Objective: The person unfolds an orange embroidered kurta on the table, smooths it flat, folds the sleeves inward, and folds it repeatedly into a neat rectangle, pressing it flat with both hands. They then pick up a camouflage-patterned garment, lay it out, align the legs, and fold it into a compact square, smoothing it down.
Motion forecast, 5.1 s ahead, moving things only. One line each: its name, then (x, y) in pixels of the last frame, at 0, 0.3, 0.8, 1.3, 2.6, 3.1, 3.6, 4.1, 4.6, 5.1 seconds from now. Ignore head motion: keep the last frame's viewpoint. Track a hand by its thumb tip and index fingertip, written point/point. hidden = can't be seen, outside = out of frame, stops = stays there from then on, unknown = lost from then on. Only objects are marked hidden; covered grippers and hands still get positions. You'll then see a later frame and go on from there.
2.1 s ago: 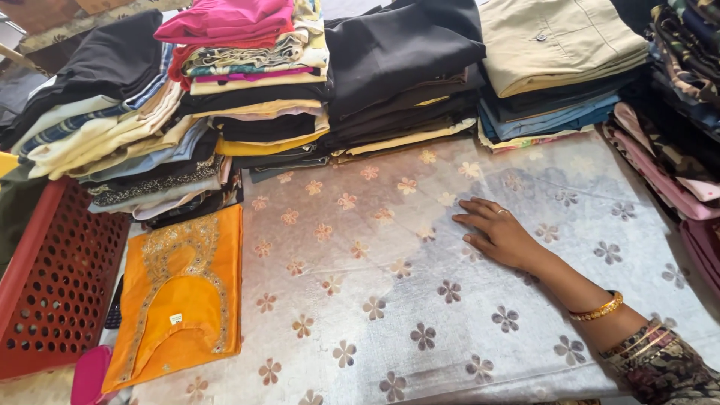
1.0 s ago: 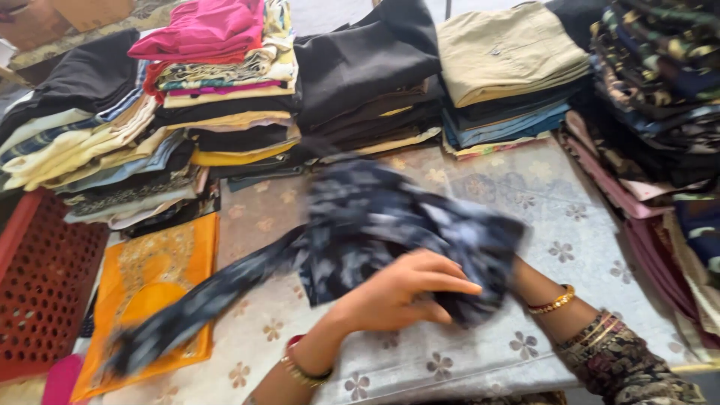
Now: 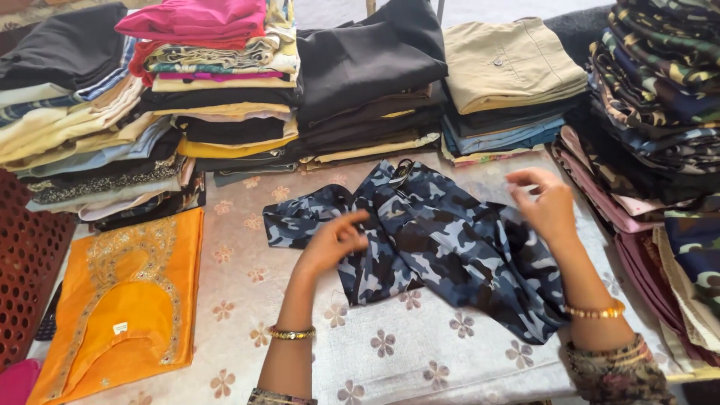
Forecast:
blue camouflage pants: (433, 242) (425, 234) (429, 224) (429, 222) (431, 223) (424, 227) (432, 230) (420, 238) (418, 232) (399, 224)
left hand: (364, 244)/(366, 218) (363, 236)/(367, 203) (350, 219)/(355, 212) (333, 217)/(335, 206) (369, 225)/(367, 219) (333, 222)/(328, 212) (314, 224)/(308, 228) (366, 220)/(360, 206) (387, 244)/(380, 195) (347, 215)/(330, 202)
right hand: (509, 190)/(506, 178) (389, 242)/(385, 211) (493, 159)/(505, 148) (513, 165)/(528, 151) (506, 166)/(515, 155) (474, 170)/(473, 150) (487, 178)/(492, 162) (421, 202)/(432, 189) (400, 241)/(393, 211) (392, 249)/(385, 209)

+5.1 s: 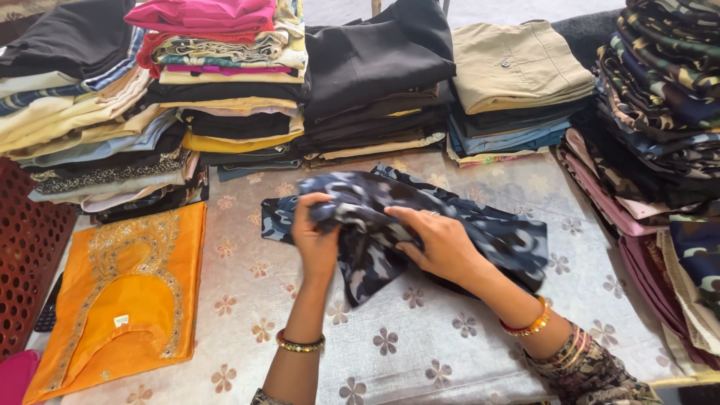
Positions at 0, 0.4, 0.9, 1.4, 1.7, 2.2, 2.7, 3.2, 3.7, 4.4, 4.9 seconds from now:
blue camouflage pants: (405, 225) (371, 216) (370, 212) (365, 193) (364, 192) (302, 212) (267, 244) (299, 201) (285, 245) stops
left hand: (353, 215)/(336, 202) (301, 205)/(266, 190) (318, 216)/(280, 193) (296, 226)/(254, 214) (255, 238)/(216, 228) (136, 245)/(86, 247) (76, 307)/(57, 291) (68, 294)/(15, 282) (22, 342)/(28, 342) (39, 331)/(28, 317) unknown
right hand: (398, 250)/(391, 210) (373, 272)/(362, 239) (362, 254)/(363, 224) (462, 179)/(461, 167) (493, 165)/(498, 161) (443, 199)/(442, 194) (417, 220)/(412, 215) (524, 161)/(520, 152) (486, 179)/(481, 173) (502, 230)/(494, 221) (517, 217)/(513, 217)

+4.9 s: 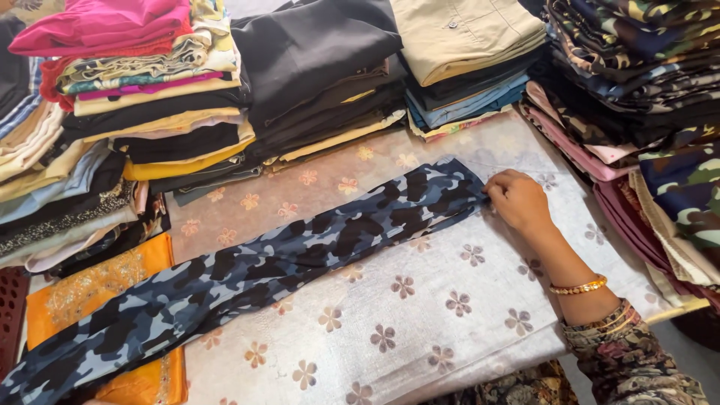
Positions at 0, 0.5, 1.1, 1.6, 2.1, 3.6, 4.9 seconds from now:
blue camouflage pants: (259, 264) (263, 264) (271, 244) (299, 241) (285, 262) (295, 246) (294, 250)
right hand: (491, 190)/(487, 190) (472, 192)/(484, 184) (555, 97)/(576, 78) (528, 160)/(537, 144) (517, 179)/(522, 159) (493, 178)/(489, 154) (505, 181)/(527, 172)

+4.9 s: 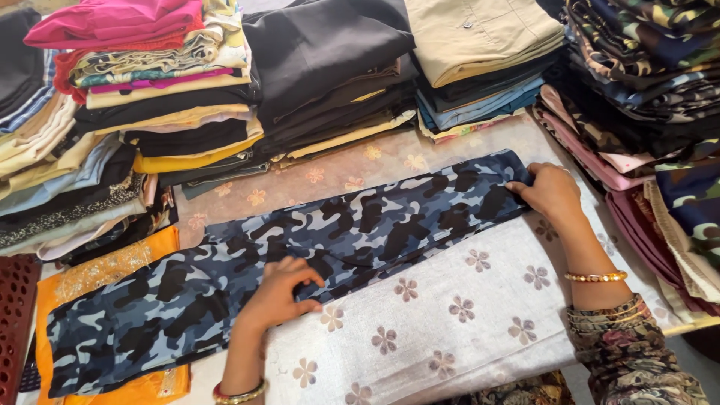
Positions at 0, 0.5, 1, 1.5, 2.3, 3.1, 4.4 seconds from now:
blue camouflage pants: (292, 250) (298, 254) (304, 249) (308, 248) (327, 239) (338, 230) (277, 255)
left hand: (319, 309)/(317, 283) (298, 307)/(304, 297) (306, 250)/(294, 222) (229, 217)/(219, 214) (242, 286)/(225, 262) (77, 324)/(77, 338) (284, 235)/(296, 222)
right hand: (506, 186)/(529, 178) (519, 175)/(533, 162) (511, 178)/(525, 157) (523, 168)/(535, 147) (537, 175)/(547, 153) (536, 172)/(542, 161) (344, 243)/(329, 202)

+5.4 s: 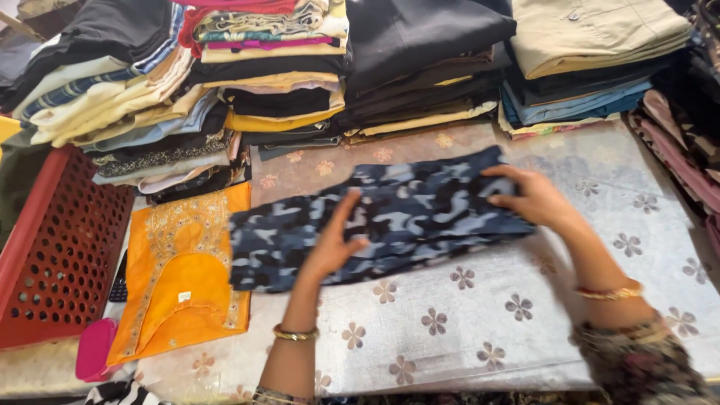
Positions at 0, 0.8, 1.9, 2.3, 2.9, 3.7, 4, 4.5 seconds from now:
blue camouflage pants: (382, 223) (403, 229) (400, 230) (403, 233) (429, 216) stops
left hand: (365, 241)/(354, 192) (312, 252)/(313, 208) (354, 244)/(328, 205) (295, 224)/(261, 202) (321, 215)/(307, 209) (341, 224)/(323, 212) (397, 244)/(384, 206) (394, 237)/(382, 204)
right hand: (490, 202)/(485, 173) (513, 213)/(514, 187) (471, 225)/(470, 187) (495, 198)/(508, 161) (531, 183)/(550, 143) (480, 220)/(481, 184) (486, 220)/(488, 184) (521, 213)/(534, 169)

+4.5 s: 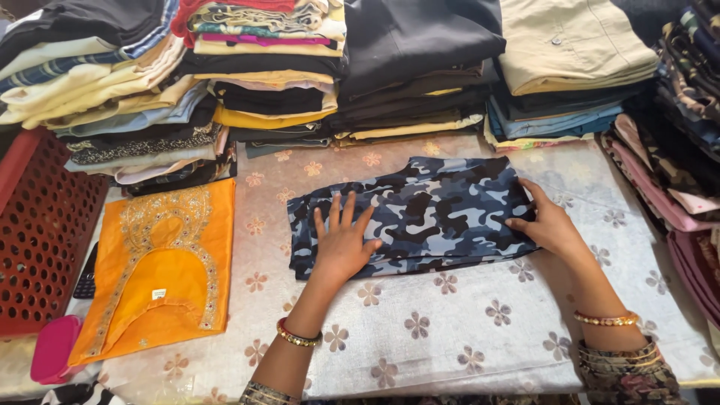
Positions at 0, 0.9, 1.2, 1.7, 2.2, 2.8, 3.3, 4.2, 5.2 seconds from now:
blue camouflage pants: (414, 219) (343, 218) (350, 221) (350, 219) (331, 154) (393, 214) (386, 214) (388, 221) (438, 238)
left hand: (383, 239)/(372, 206) (305, 217)/(298, 201) (311, 222)/(287, 228) (303, 209)/(311, 210) (320, 138)/(321, 133) (404, 239)/(394, 216) (404, 231)/(395, 199) (351, 227)/(313, 187) (400, 238)/(403, 196)
right hand: (505, 223)/(519, 181) (377, 238)/(375, 201) (410, 218)/(415, 186) (417, 216)/(424, 179) (485, 172)/(498, 152) (445, 187)/(449, 166) (408, 234)/(404, 203) (428, 224)/(438, 190) (477, 256)/(471, 197)

